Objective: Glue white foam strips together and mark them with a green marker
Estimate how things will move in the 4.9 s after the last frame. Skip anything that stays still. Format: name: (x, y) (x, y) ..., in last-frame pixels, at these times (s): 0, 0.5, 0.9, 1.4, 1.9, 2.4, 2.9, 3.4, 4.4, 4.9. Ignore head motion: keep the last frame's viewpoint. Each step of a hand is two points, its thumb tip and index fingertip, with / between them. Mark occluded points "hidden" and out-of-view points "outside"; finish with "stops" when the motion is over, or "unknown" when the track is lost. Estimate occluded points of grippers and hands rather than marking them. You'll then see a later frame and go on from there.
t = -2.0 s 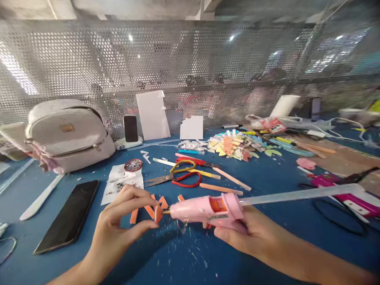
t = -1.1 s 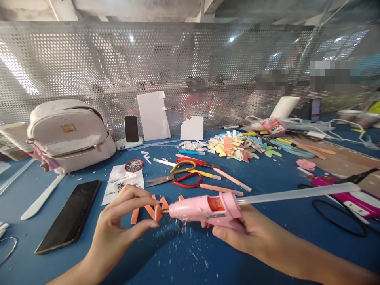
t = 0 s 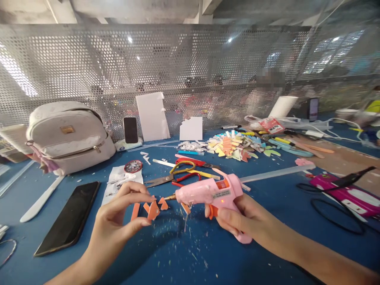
pink hot glue gun: (215, 195) (218, 191) (218, 195) (212, 201) (214, 205) (214, 208) (212, 208) (212, 209) (211, 213) (227, 200)
triangular orange and white foam piece: (153, 211) (149, 202) (150, 200) (153, 207) (154, 211) (154, 212) (154, 213) (154, 212) (151, 214) (147, 199)
left hand: (153, 218)/(153, 203) (148, 206)/(147, 193) (150, 204)/(150, 196) (154, 210)/(156, 197) (153, 216)/(157, 203) (154, 216)/(158, 203) (153, 218)/(159, 206) (155, 215)/(160, 203) (153, 218)/(159, 204) (151, 203)/(151, 191)
right hand: (215, 208)/(210, 216) (218, 202)/(217, 216) (219, 208)/(213, 215) (214, 218)/(200, 217) (214, 224)/(201, 225) (212, 228)/(201, 226) (210, 229)/(199, 228) (209, 228)/(194, 223) (208, 234)/(182, 211) (221, 218)/(203, 208)

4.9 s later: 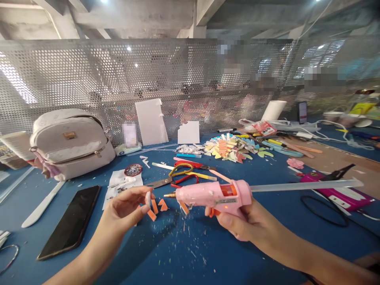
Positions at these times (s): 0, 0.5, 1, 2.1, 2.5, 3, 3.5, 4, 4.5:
pink hot glue gun: (220, 196) (218, 185) (200, 189) (194, 204) (195, 203) (198, 197) (194, 203) (191, 207) (191, 207)
triangular orange and white foam piece: (148, 199) (148, 196) (147, 199) (153, 207) stops
left hand: (151, 201)/(151, 192) (150, 200)/(149, 191) (148, 200)/(149, 193) (152, 209)/(157, 200) (152, 208)/(157, 199) (153, 208)/(156, 199) (153, 209)/(158, 200) stops
right hand: (214, 211)/(199, 205) (214, 200)/(203, 198) (197, 199)/(193, 198) (193, 215)/(199, 215) (194, 214)/(198, 215) (196, 208)/(191, 209) (194, 213)/(198, 216) (191, 215)/(207, 218) (191, 215)/(206, 217)

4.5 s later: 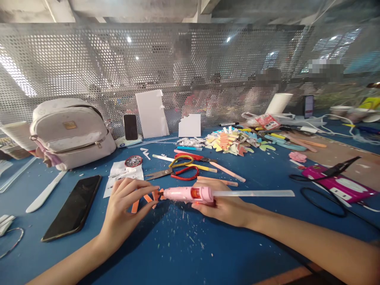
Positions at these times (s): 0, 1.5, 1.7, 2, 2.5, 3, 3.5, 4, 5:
pink hot glue gun: (191, 195) (200, 210) (200, 210) (198, 210) (200, 189) (198, 193) (195, 196) (192, 198) (220, 159)
triangular orange and white foam piece: (156, 196) (154, 191) (154, 191) (154, 194) (147, 186) (151, 192) (154, 194) (155, 195) (152, 190)
left hand: (155, 196)/(159, 189) (150, 192)/(158, 189) (150, 192)/(158, 190) (153, 193)/(163, 192) (150, 190)/(147, 179) (153, 194)/(156, 184) (155, 199)/(159, 187) (155, 199)/(160, 189) (151, 193)/(154, 186)
right hand: (191, 202)/(206, 205) (199, 214)/(193, 206) (198, 212)/(194, 206) (197, 215)/(193, 206) (198, 199)/(199, 202) (197, 203)/(202, 209) (193, 203)/(208, 208) (192, 204)/(208, 208) (215, 163)/(220, 176)

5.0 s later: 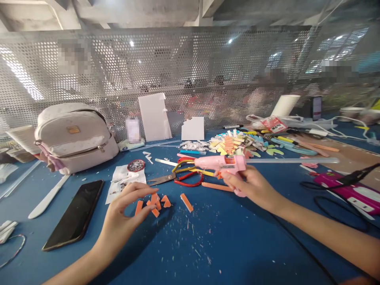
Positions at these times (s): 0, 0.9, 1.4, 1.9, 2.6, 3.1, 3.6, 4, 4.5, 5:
pink hot glue gun: (226, 165) (249, 165) stops
triangular orange and white foam piece: (154, 199) (157, 204) (156, 205) (189, 259) (170, 238) (161, 213) (155, 242) (158, 241) (157, 237) (156, 238)
notched orange and white foam piece: (166, 201) (166, 201) (166, 201) (166, 201) (166, 201) (166, 201) (166, 201) (166, 204) (190, 220) (200, 222)
left hand: (153, 202)/(157, 194) (156, 206)/(160, 198) (156, 208)/(160, 200) (189, 272)/(197, 252) (170, 248)/(178, 232) (160, 218)/(167, 210) (160, 254)/(159, 237) (159, 250)/(162, 230) (158, 241)/(159, 229) (157, 243)/(159, 230)
right hand: (220, 171)/(226, 184) (254, 177)/(251, 171) unknown

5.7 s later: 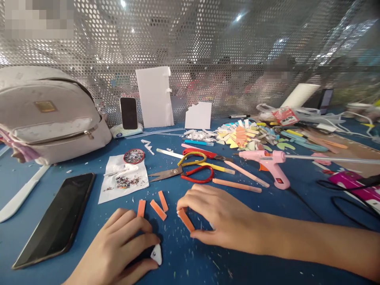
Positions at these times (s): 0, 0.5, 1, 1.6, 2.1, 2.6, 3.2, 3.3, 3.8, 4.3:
long orange and white foam strip: (186, 221) (170, 230) (177, 280) (174, 236) (174, 252) (170, 255) stops
orange and white foam strip: (159, 210) (159, 210) (159, 210) (159, 210) (159, 210) (159, 210) (158, 210) (162, 211) (192, 254) (183, 254)
left hand: (158, 259)/(160, 243) (156, 256)/(158, 240) (158, 259)/(159, 240) (156, 257)/(157, 242) (156, 260)/(157, 244) (157, 260)/(158, 245) (124, 273)/(145, 255) (124, 272)/(146, 255) (131, 268)/(150, 253) (139, 262)/(152, 252)
right hand: (193, 235)/(183, 217) (172, 249)/(174, 254) outside/(170, 256) (184, 233)/(170, 224) outside/(168, 235) (172, 280)/(165, 238) (163, 223)/(152, 203) (167, 227)/(157, 206) (199, 270)/(195, 246) (184, 279)/(173, 238)

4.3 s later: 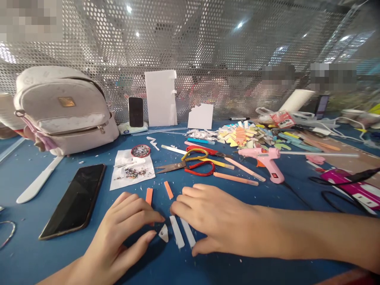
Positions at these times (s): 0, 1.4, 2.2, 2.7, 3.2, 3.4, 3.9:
short orange and white foam strip: (169, 190) hidden (192, 221) stops
short orange and white foam strip: (149, 196) (149, 196) (149, 196) (156, 194) (211, 225) (205, 229) (200, 221)
left hand: (153, 230)/(164, 224) (149, 227)/(163, 224) (133, 216)/(149, 218) (123, 222)/(137, 226) (134, 216)/(147, 218) (137, 218)/(149, 219) (167, 238)/(168, 210)
right hand: (190, 251)/(180, 218) (203, 232)/(204, 221) (187, 237)/(188, 210) (157, 205)/(156, 189) (214, 226)/(213, 219) (206, 240)/(196, 216) (206, 237)/(188, 208)

